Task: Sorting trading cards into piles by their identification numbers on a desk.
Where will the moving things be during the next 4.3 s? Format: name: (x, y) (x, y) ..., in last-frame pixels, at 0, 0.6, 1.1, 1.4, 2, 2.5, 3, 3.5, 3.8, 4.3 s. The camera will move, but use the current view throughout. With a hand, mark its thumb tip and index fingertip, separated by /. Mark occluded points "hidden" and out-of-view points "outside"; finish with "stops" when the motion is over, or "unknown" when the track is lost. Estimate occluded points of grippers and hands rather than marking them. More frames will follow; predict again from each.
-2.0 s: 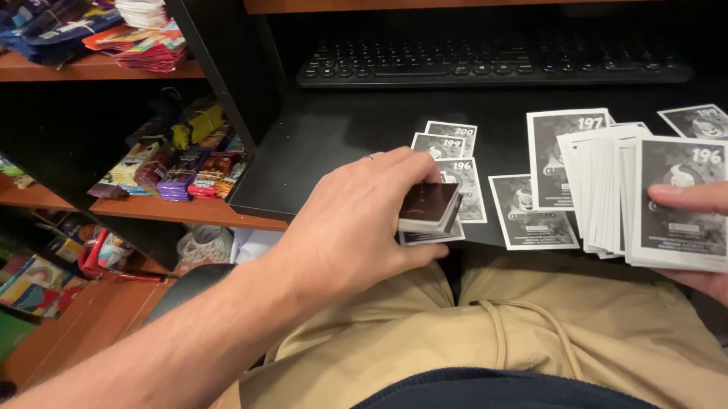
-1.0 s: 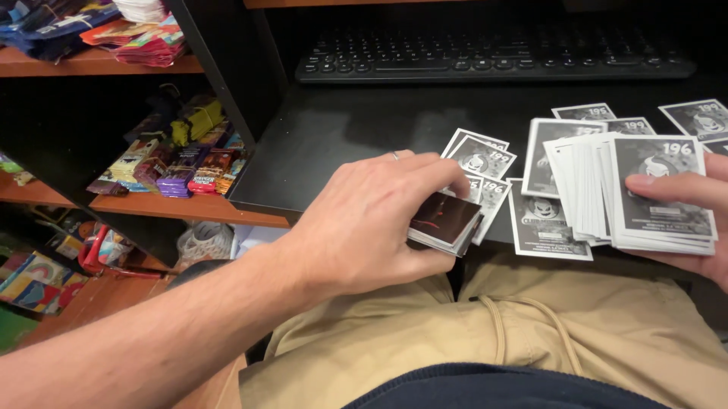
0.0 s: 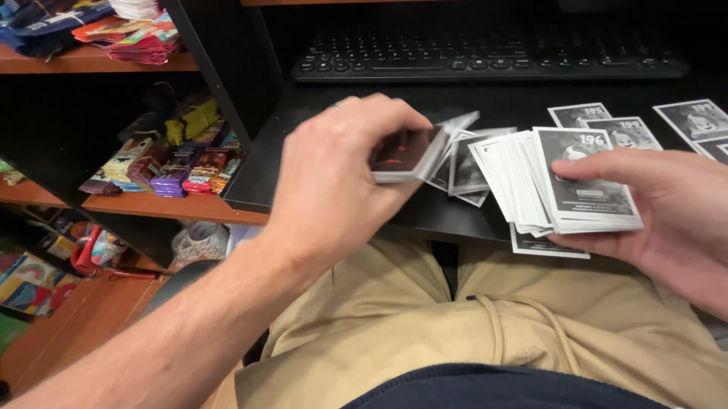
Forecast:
thick stack of trading cards: (405, 156) (407, 172) (395, 158) (389, 161) (411, 148) (360, 131) (390, 136) (381, 113) (314, 130) (368, 169)
fanned stack of trading cards: (563, 182) (586, 141) (550, 138) (539, 143) (595, 94) (637, 135) (650, 162) (658, 153) (607, 169) (524, 172)
small pile of numbered cards: (461, 168) (464, 172) (448, 155) (445, 153) (445, 155) (392, 130) (379, 126) (361, 121) (348, 117) (348, 117)
trading card 191: (548, 241) (548, 241) (548, 241) (548, 241) (548, 241) (548, 241) (548, 241) (409, 111) (341, 118) (341, 118)
trading card 196: (585, 175) hidden hidden hidden hidden hidden hidden hidden (638, 161) (536, 157)
left hand: (421, 156)/(425, 139) (451, 211)/(408, 177) (433, 184)/(402, 162) (422, 179)/(400, 160) (443, 190)/(442, 138) (384, 154)/(384, 126) (429, 157)/(418, 133) (372, 117)/(410, 92) (334, 141)/(346, 138) (388, 155)/(424, 153)
right hand: (596, 171)/(589, 174) (601, 122)/(550, 128) (573, 122)/(516, 140) (564, 123)/(507, 136) (619, 80)/(558, 77) (654, 119)/(616, 122) (662, 146)/(644, 147) (671, 140)/(663, 132) (622, 157)/(605, 146) (528, 165)/(536, 114)

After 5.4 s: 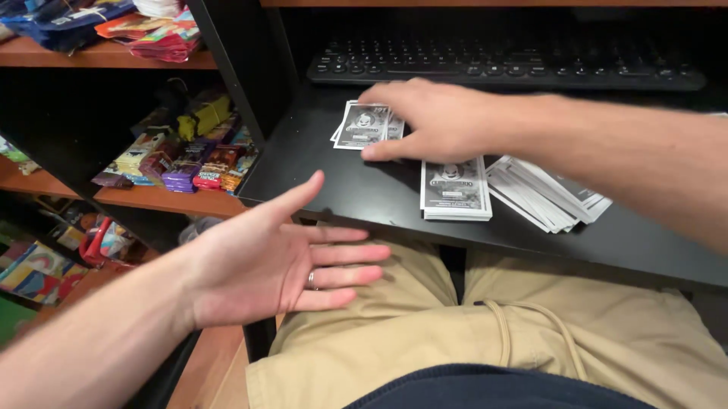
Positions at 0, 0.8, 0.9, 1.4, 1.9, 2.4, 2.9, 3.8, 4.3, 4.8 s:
small pile of numbered cards: (366, 125) (333, 127) (347, 120) (360, 117) (369, 115) (383, 109) (441, 128) (487, 151) (462, 140) (338, 106)
trading card 191: (362, 126) (347, 132) (365, 124) (395, 129) (413, 132) (416, 123) (453, 133) (488, 153) (464, 140) (338, 106)
left hand: (320, 173)/(374, 236) (355, 143)/(362, 129) (372, 135)/(377, 114) (319, 93)/(358, 102) (331, 94)/(364, 99) (334, 88)/(382, 106) (448, 164)/(381, 78) (514, 207)/(469, 152) (496, 198)/(454, 136) (324, 136)/(339, 113)
right hand: (366, 155)/(361, 103) (364, 128)/(384, 140) (377, 112)/(392, 138) (401, 119)/(403, 127) (406, 125)/(405, 130) (407, 115)/(391, 113) (436, 125)/(442, 138) (469, 87)/(433, 134) (478, 96)/(431, 137) (540, 162)/(530, 162)

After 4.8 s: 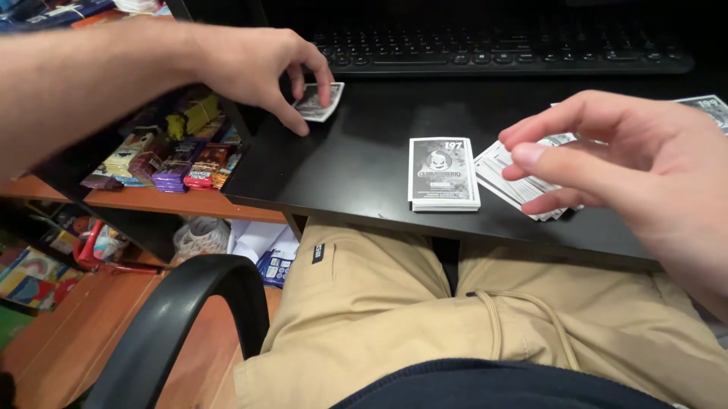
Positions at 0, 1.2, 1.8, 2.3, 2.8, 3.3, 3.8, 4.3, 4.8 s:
thick stack of trading cards: (442, 174) (442, 246) (436, 214) (396, 178) (313, 148) (418, 169) (485, 196) (486, 201) (365, 160)
fanned stack of trading cards: (529, 176) (529, 176) (529, 176) (479, 163) (414, 139) stops
trading card 195: (578, 111) (578, 111) (578, 111) (578, 111) (578, 111) (511, 121) (519, 126) stops
trading card 199: (639, 134) (639, 134) (639, 134) (639, 134) (639, 134) (617, 134) (613, 151) (595, 127) (595, 127)
trading card 197: (441, 170) (444, 245) (440, 214) (401, 179) (312, 150) (440, 162) (534, 191) (618, 164) (616, 160)
trading card 196: hidden (557, 146) (557, 146) (477, 152) (414, 130) (414, 130) (414, 130) (414, 130) (459, 108)
left hand: (305, 133)/(320, 108) (461, 232)/(496, 233) (464, 167)/(485, 188) (444, 160)/(456, 161) (366, 133)/(366, 135) (449, 150)/(468, 145) (513, 173)/(522, 166) (517, 189)/(515, 174) (393, 146)/(406, 138)
right hand: (518, 152)/(509, 153) (424, 304)/(374, 191) (577, 142)/(580, 105) (494, 192)/(489, 179) (546, 118)/(545, 90) (492, 177)/(490, 121) (610, 181)/(594, 157) (622, 142)/(633, 105) (429, 141)/(461, 163)

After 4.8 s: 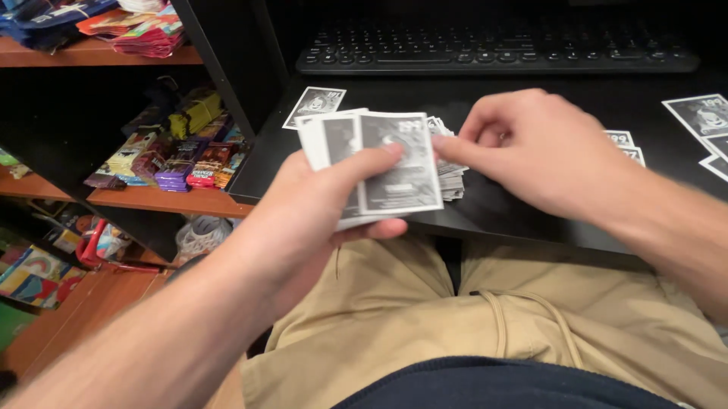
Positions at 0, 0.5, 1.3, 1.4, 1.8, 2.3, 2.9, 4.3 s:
thick stack of trading cards: (373, 165) (360, 164) (418, 187) (415, 187) (392, 174) (393, 170) (511, 186) (574, 249)
trading card 195: (525, 134) (525, 134) (523, 133) (509, 135) (499, 169) (510, 195) hidden (522, 85)
trading card 196: (467, 116) (507, 96) (603, 196) (603, 196) (603, 196) (603, 196) hidden hidden
left hand: (401, 151)/(412, 143) (381, 147)/(395, 143) (440, 170)/(468, 163) (435, 172)/(465, 162) (411, 155)/(438, 150) (400, 140)/(431, 147) (534, 172)/(539, 155) (545, 177)/(555, 159)
right hand: (434, 144)/(466, 166) (519, 102)/(529, 121) (531, 155)/(527, 113) (512, 163)/(509, 114) (500, 221)/(486, 157) (565, 206)/(529, 185) (562, 99)/(524, 90) (609, 190)/(569, 151)

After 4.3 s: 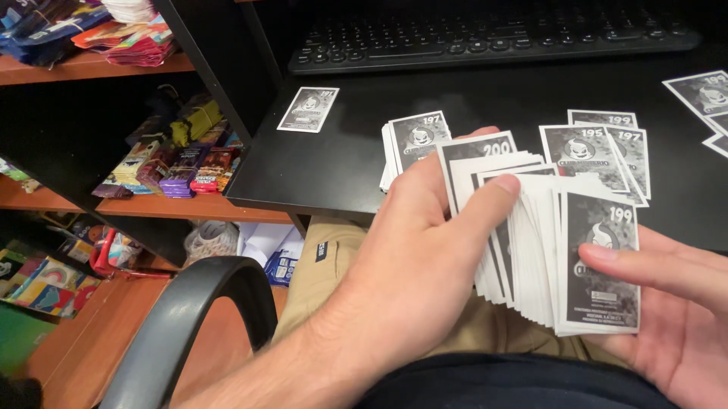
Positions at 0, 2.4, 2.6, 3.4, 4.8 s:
thick stack of trading cards: (546, 244) hidden (642, 161) (560, 195) (504, 197)
left hand: (507, 174)/(525, 155) (585, 76)/(590, 88) (613, 81)/(657, 138) (531, 134)/(522, 140) (517, 152)/(538, 160)

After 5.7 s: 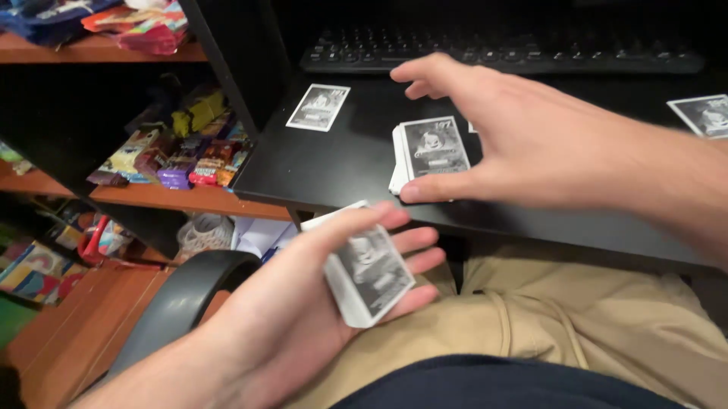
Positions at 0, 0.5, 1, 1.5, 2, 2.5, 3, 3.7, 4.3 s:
thick stack of trading cards: (364, 266) (363, 261) (370, 263) (364, 251) (332, 229) (361, 264) (356, 238) (353, 210) (290, 137)
fanned stack of trading cards: (430, 153) (433, 221) (432, 216) (409, 207) (343, 220) (372, 254) (363, 229) (349, 199) (289, 129)
trading card 195: (484, 112) (484, 112) (484, 112) (471, 127) (424, 128) hidden hidden hidden hidden
small pile of cards topped by 194: (545, 93) (545, 93) (545, 93) (510, 120) (455, 126) (415, 212) (431, 224) (393, 163) (383, 98)
left hand: (388, 205)/(416, 215) (398, 205)/(417, 222) (424, 195)/(473, 210) (408, 167)/(437, 185) (358, 213)/(371, 190) (371, 214)/(383, 211) (395, 183)/(422, 195) (392, 137)/(417, 157) (325, 98)/(334, 112)
right hand: (404, 197)/(394, 78) (437, 269)/(382, 180) (410, 289)/(375, 123) (517, 127)/(512, 81) (446, 152)/(453, 84) (410, 274)/(401, 201) (406, 301)/(438, 228) (392, 206)/(408, 167) (362, 132)/(392, 107)

